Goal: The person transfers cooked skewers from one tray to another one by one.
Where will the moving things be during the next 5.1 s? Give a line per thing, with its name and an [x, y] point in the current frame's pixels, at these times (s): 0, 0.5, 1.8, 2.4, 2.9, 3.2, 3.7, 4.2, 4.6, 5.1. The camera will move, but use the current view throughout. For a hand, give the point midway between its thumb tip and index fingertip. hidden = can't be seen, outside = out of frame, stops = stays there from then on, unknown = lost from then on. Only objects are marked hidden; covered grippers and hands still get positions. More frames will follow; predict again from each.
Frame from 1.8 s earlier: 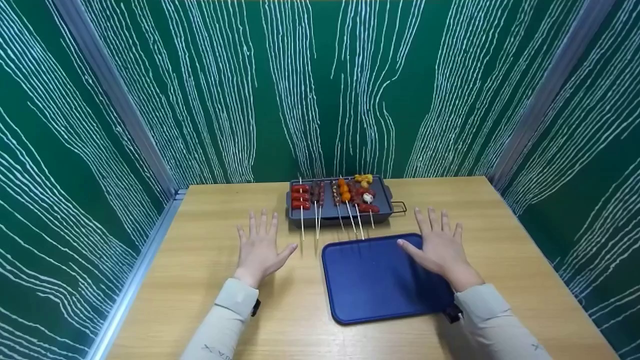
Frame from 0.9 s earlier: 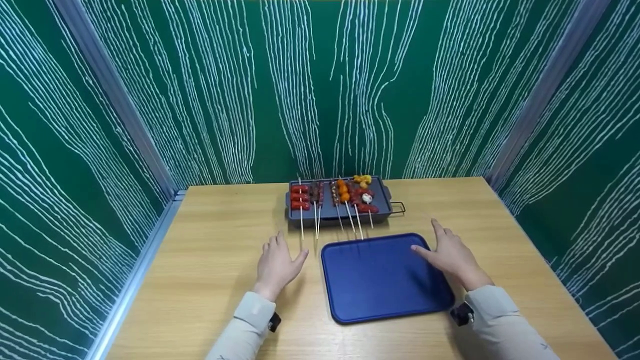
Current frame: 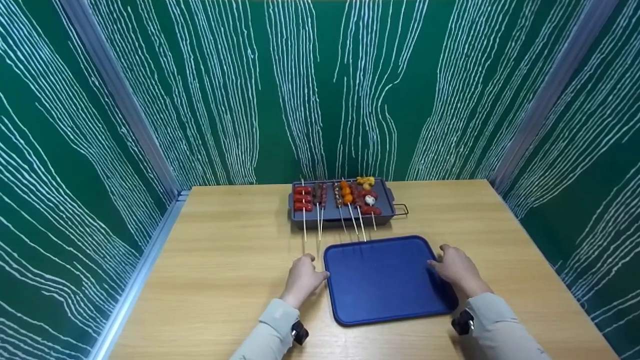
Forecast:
blue plastic tray: [388, 280] [387, 280] [382, 280] [371, 279] [362, 278] [362, 278] [357, 279] [349, 281] stops
left hand: [334, 265] [340, 269] [337, 271] [327, 271] [318, 270] [319, 269] [314, 269] [306, 270] stops
right hand: [449, 252] [447, 257] [445, 263] [435, 263] [428, 264] [428, 265] [425, 267] [418, 270] stops

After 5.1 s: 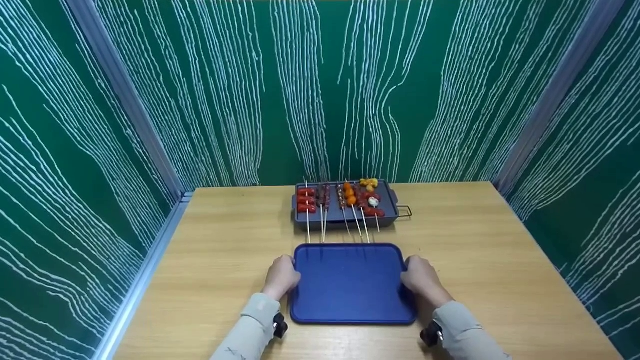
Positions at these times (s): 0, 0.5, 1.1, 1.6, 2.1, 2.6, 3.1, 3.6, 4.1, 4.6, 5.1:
right hand: [420, 272] [422, 270] [412, 242] [404, 230] [402, 223] [396, 224] [387, 223] [387, 222] [385, 221] [386, 219] [387, 216]

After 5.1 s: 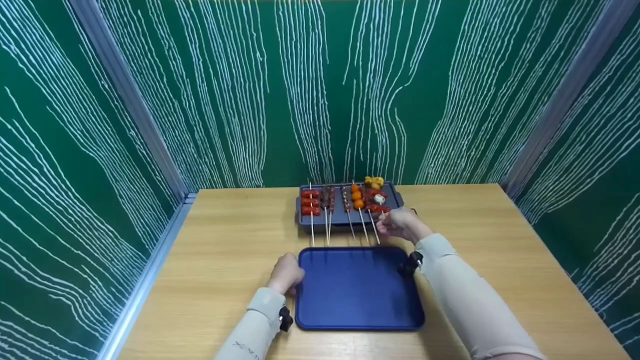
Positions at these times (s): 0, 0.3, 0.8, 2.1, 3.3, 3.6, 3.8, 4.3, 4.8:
sausage, mushroom and yellow vegetable skewer: [378, 196] [379, 192] [384, 191] [395, 204] [397, 236] [400, 245] [400, 252] [400, 265] [398, 275]
right hand: [393, 218] [394, 217] [398, 218] [410, 236] [417, 276] [419, 285] [419, 292] [420, 306] [419, 314]

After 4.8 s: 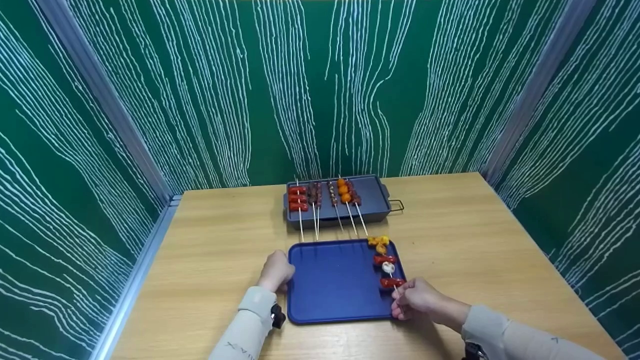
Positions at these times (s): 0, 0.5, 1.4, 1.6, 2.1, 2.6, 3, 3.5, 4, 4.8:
right hand: [408, 301] [407, 301] [407, 304] [408, 305] [409, 304] [407, 277] [399, 253] [390, 230] [384, 218] [375, 217]

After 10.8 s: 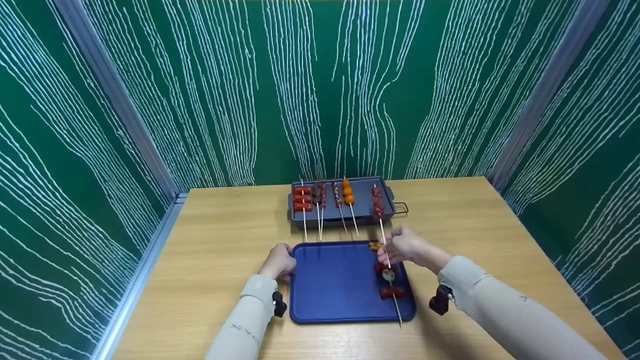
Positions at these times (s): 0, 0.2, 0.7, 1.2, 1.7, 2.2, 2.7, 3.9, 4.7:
reddish-brown meat skewer: [379, 210] [379, 215] [378, 227] [379, 237] [377, 251] [374, 260] [370, 265] stops
right hand: [394, 246] [395, 252] [395, 265] [396, 277] [395, 287] [393, 296] [388, 300] [388, 298] [387, 262]

